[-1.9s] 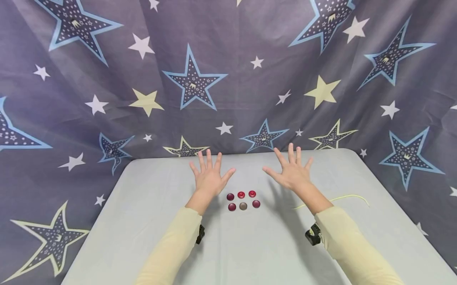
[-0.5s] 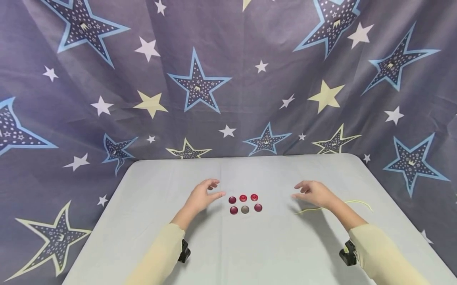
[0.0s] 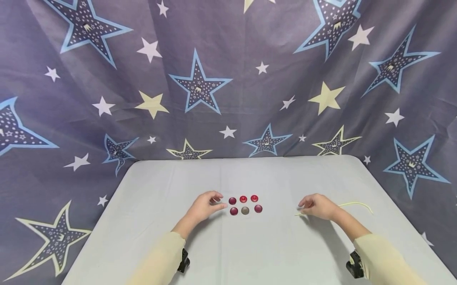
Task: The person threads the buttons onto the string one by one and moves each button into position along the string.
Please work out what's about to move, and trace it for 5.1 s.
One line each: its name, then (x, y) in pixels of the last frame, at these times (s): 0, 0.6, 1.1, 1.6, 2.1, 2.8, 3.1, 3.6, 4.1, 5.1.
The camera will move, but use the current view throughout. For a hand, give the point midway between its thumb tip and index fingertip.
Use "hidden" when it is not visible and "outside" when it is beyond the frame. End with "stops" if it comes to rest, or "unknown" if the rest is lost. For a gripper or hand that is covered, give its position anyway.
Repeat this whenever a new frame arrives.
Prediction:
pale yellow string: (341, 204) (336, 205) (335, 205) (335, 206) (331, 207) stops
dark red button: (233, 211) (233, 211) (233, 211) (233, 211) (234, 210) (233, 211) (233, 211) (232, 210) (228, 199) (230, 194)
left hand: (220, 201) (223, 206) (226, 210) (229, 209) (230, 210) (232, 211) (232, 212) (230, 210) (227, 200) (228, 194)
right hand: (295, 209) (293, 214) (292, 213) (292, 210) (284, 207) (277, 202) (275, 202) (274, 201) (272, 199) (266, 196)

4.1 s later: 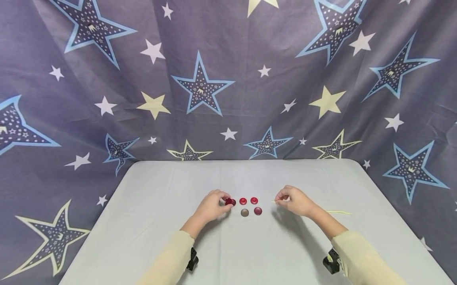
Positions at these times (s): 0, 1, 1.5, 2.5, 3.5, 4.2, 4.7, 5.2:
pale yellow string: (331, 211) (330, 212) (326, 212) (319, 212) (312, 213) stops
dark red button: (228, 201) (231, 196) (234, 197) (240, 198) (245, 199) stops
left hand: (227, 201) (228, 196) (230, 196) (236, 198) (243, 199) stops
right hand: (272, 201) (266, 198) (263, 198) (255, 197) (248, 200) stops

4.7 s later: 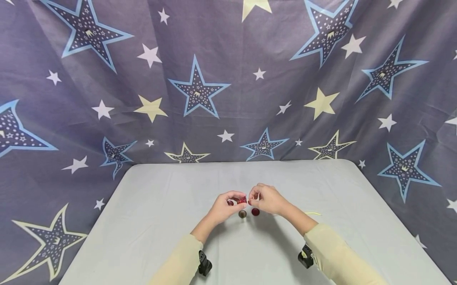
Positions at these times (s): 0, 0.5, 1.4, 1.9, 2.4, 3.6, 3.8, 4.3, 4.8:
pale yellow string: (309, 213) (308, 212) (307, 213) (272, 213) (272, 214) (277, 215) (277, 215) (307, 212) (308, 213)

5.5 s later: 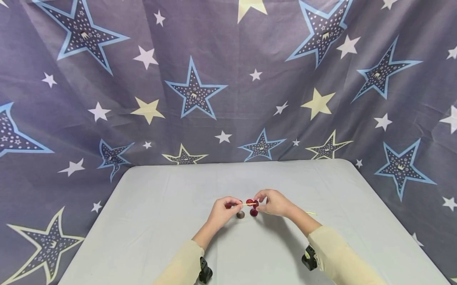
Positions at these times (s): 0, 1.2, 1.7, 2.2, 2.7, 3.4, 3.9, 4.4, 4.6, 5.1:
pale yellow string: (251, 204) (257, 205) (259, 204) (262, 204) (265, 203) (268, 203) stops
dark red button: (256, 204) (266, 203) (268, 203) (273, 202) (276, 202) (281, 202) (283, 201) (286, 202) stops
left hand: (238, 204) (236, 207) (235, 207) (234, 207) (233, 207) (232, 207) stops
right hand: (251, 205) (262, 204) (264, 203) (267, 202) (271, 202) (276, 201) (278, 202) (281, 202) (282, 202) (285, 201)

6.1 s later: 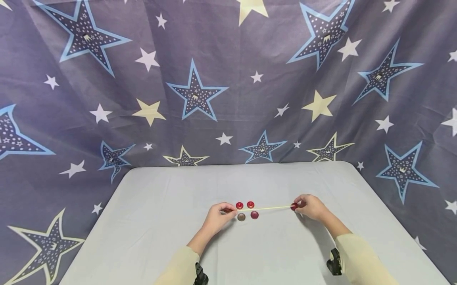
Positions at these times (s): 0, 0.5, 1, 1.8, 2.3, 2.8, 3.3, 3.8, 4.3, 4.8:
pale yellow string: (273, 207) (274, 210) (275, 210) (274, 211) (269, 212) (301, 209) (287, 207) stops
left hand: (232, 211) (235, 211) (236, 210) (237, 209) (238, 208) stops
right hand: (290, 207) (290, 207) (288, 201) (271, 198) (259, 201) (250, 205) (244, 208) stops

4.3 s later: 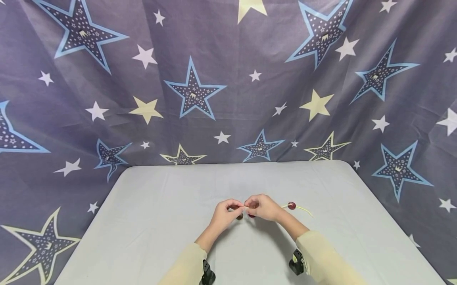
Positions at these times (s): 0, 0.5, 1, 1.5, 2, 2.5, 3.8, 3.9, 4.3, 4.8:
pale yellow string: (283, 207) (284, 207) (286, 207) (297, 207) stops
gray-brown button: (239, 216) (239, 216) (239, 216) (239, 216) (239, 216) (239, 215) (235, 209) stops
left hand: (240, 206) (239, 206) (239, 207) (236, 208) (237, 214) (237, 216) (235, 209) (234, 209) (233, 209) (232, 206)

